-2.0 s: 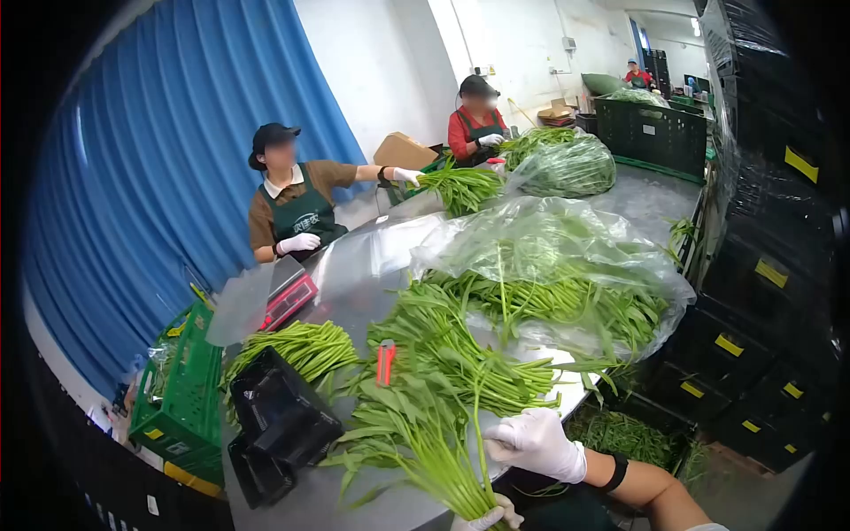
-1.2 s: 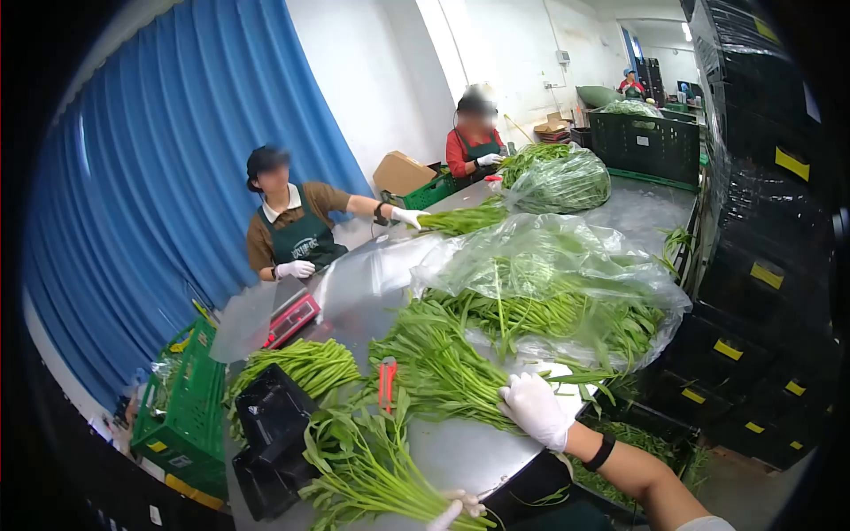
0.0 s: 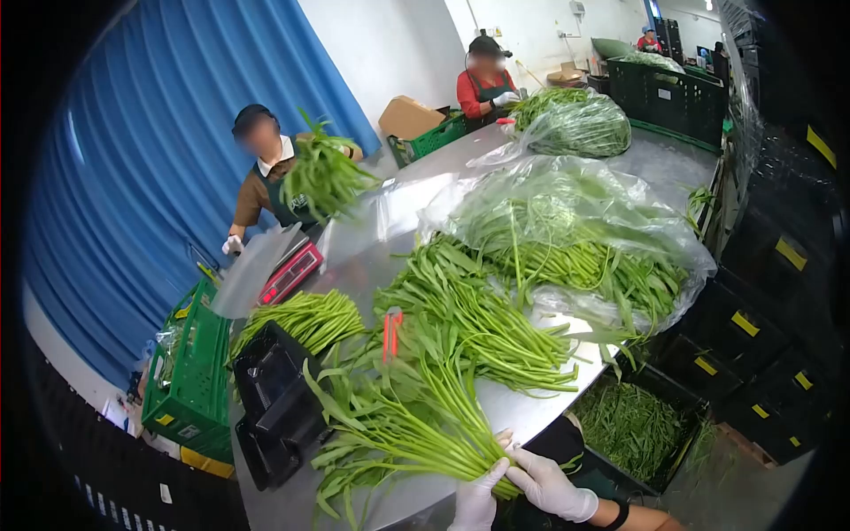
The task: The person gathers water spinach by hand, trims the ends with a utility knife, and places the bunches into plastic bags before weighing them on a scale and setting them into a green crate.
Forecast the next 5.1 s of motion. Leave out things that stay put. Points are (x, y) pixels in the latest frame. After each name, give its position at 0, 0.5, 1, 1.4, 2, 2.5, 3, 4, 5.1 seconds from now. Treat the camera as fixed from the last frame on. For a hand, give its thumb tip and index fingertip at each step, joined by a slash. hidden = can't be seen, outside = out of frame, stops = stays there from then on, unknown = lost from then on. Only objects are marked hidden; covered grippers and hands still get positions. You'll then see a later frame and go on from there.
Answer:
bunch of water spinach: (409, 435) (406, 437) (414, 438) (409, 439) (415, 434) (413, 437) (412, 426) (389, 433) (393, 449)
left hand: (501, 459)/(498, 443) (508, 461)/(480, 438) (512, 468)/(502, 452) (509, 472)/(488, 449) (468, 494)/(481, 471) (481, 493)/(491, 479) (472, 477)/(488, 457) (483, 463)/(487, 464) (493, 474)/(490, 472)
right hand: (509, 464)/(502, 448) (491, 459)/(496, 442) (526, 467)/(510, 424) (495, 465)/(486, 452) (500, 463)/(485, 426) (542, 421)/(550, 426) (537, 529)/(524, 490) (526, 355)/(525, 332) (491, 459)/(492, 461)

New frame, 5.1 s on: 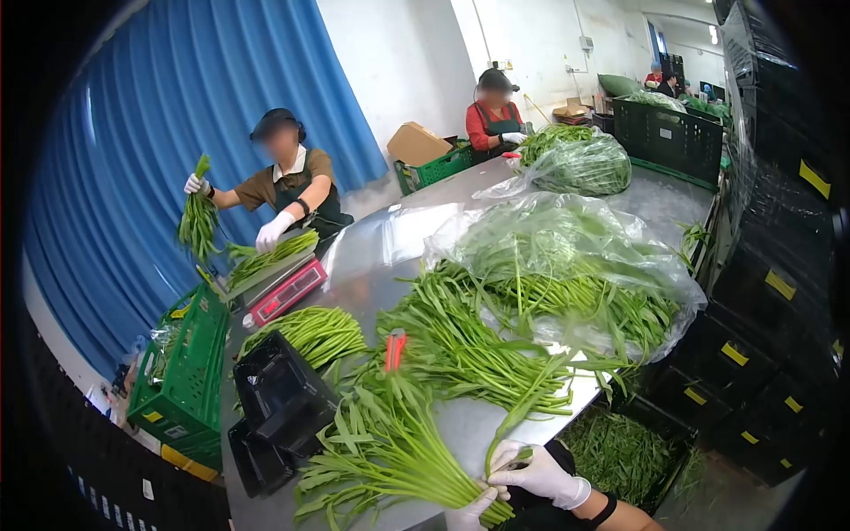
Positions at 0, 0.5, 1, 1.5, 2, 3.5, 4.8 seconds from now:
bunch of water spinach: (396, 462) (389, 475) (384, 472) (368, 459) (390, 454) (412, 454) (430, 444)
left hand: (492, 488)/(489, 487) (498, 485)/(487, 484) (507, 488)/(493, 482) (474, 501)/(461, 488) (483, 486)/(472, 468) (520, 474)/(493, 453) (510, 480)/(500, 467)
right hand: (492, 472)/(492, 475) (499, 466)/(505, 463) (507, 471)/(516, 468) (579, 369)/(588, 350) (557, 339)/(552, 338) (511, 457)/(498, 442) (674, 401)/(649, 404)

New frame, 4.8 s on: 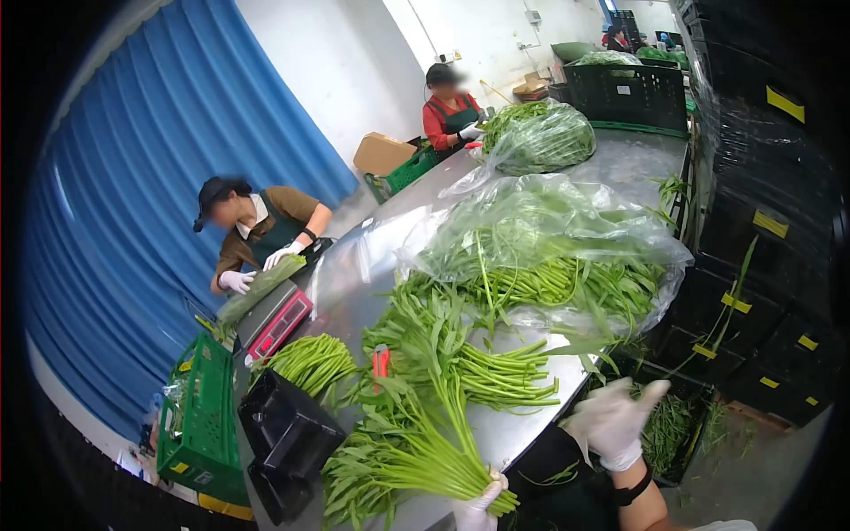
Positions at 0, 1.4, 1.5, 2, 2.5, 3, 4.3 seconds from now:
left hand: (499, 480)/(487, 468) (499, 493)/(489, 481) (496, 492)/(487, 479) (491, 495)/(487, 482) (492, 495)/(486, 480) (494, 504)/(489, 487) (493, 499)/(480, 484)
right hand: (661, 379)/(627, 390) (476, 447)/(467, 418) (480, 456)/(473, 431) (485, 460)/(468, 437) (498, 451)/(502, 446) (616, 365)/(597, 380) (557, 404)/(561, 387)

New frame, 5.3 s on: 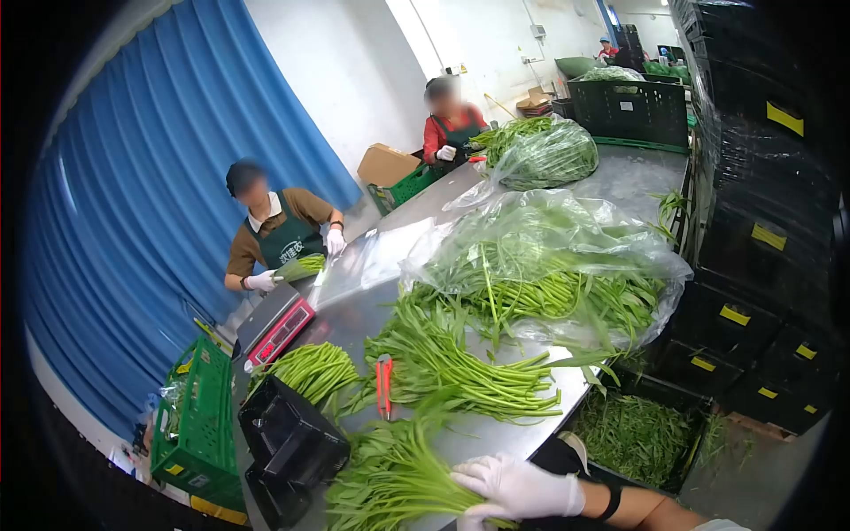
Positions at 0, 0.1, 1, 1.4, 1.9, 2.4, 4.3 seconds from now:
left hand: (485, 501)/(482, 489) (485, 501)/(481, 493) (471, 491)/(465, 484) (491, 491)/(492, 476) (488, 494)/(483, 479) (501, 490)/(464, 467) (502, 497)/(494, 486)
right hand: (469, 507)/(459, 479) (490, 451)/(485, 431) (535, 373)/(526, 382) (511, 452)/(492, 446) (495, 500)/(477, 478) (476, 477)/(479, 463) (648, 422)/(639, 440)

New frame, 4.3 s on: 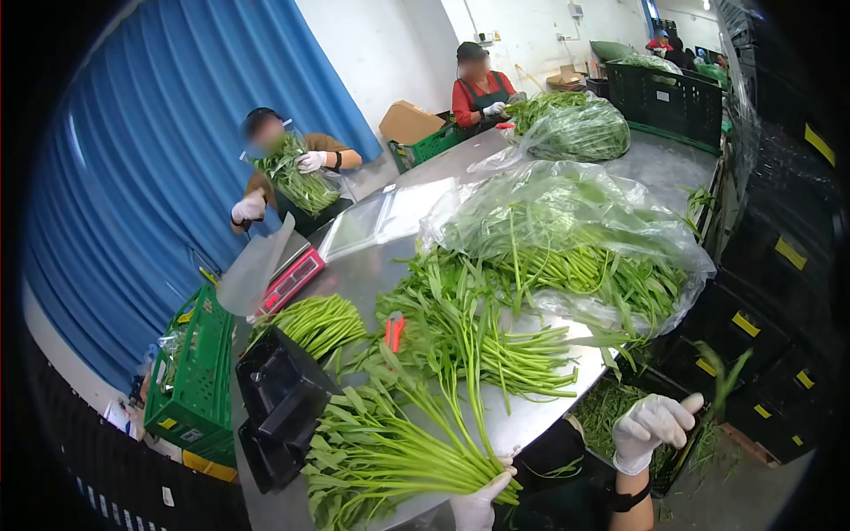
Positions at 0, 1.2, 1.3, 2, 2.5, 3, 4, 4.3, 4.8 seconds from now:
bunch of water spinach: (405, 451) (410, 448) (407, 448) (402, 452) (403, 455) (365, 465) (391, 462) (398, 461) (411, 460)
left hand: (510, 476)/(502, 464) (496, 476)/(488, 467) (492, 478)/(489, 470) (506, 480)/(485, 463) (502, 488)/(491, 477) (475, 479)/(453, 462) (485, 475)/(475, 464) (495, 483)/(480, 468) (503, 496)/(492, 483)
right hand: (667, 415)/(655, 432) (508, 464)/(514, 447) (567, 434)/(570, 410) (496, 477)/(504, 473) (506, 479)/(505, 474) (511, 392)/(530, 372) (490, 475)/(476, 458) (484, 461)/(482, 449) (499, 458)/(505, 457)

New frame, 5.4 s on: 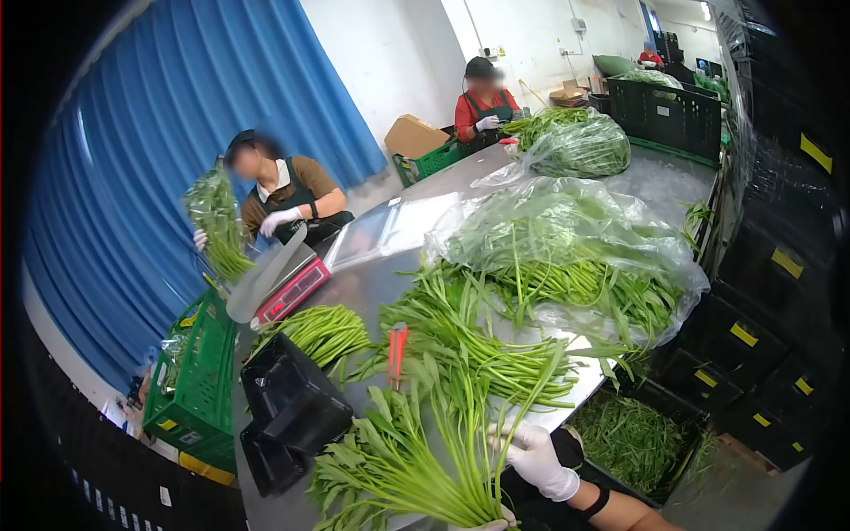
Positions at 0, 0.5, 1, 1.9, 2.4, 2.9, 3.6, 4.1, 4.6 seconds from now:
bunch of water spinach: (418, 467) (418, 465) (419, 465) (378, 443) (488, 429) (552, 522) (390, 513) (396, 510) (508, 477)
red utility knife: (396, 356) (396, 356) (396, 356) (396, 356) (396, 356) (396, 356) (402, 382) (418, 371) (591, 441)
left hand: (502, 518)/(503, 511) (506, 521)/(501, 510) (502, 514)/(502, 509) (467, 504)/(449, 466) outside outside/(493, 506) outside/(414, 514) (420, 523)/(431, 497) (525, 458)/(525, 451)
right hand: (490, 447)/(487, 433) (481, 437)/(482, 421) (505, 434)/(509, 429) (707, 383)/(711, 374) (538, 502)/(516, 527) outside/(509, 529) (382, 367)/(379, 362) (420, 356)/(417, 355) (589, 464)/(591, 424)

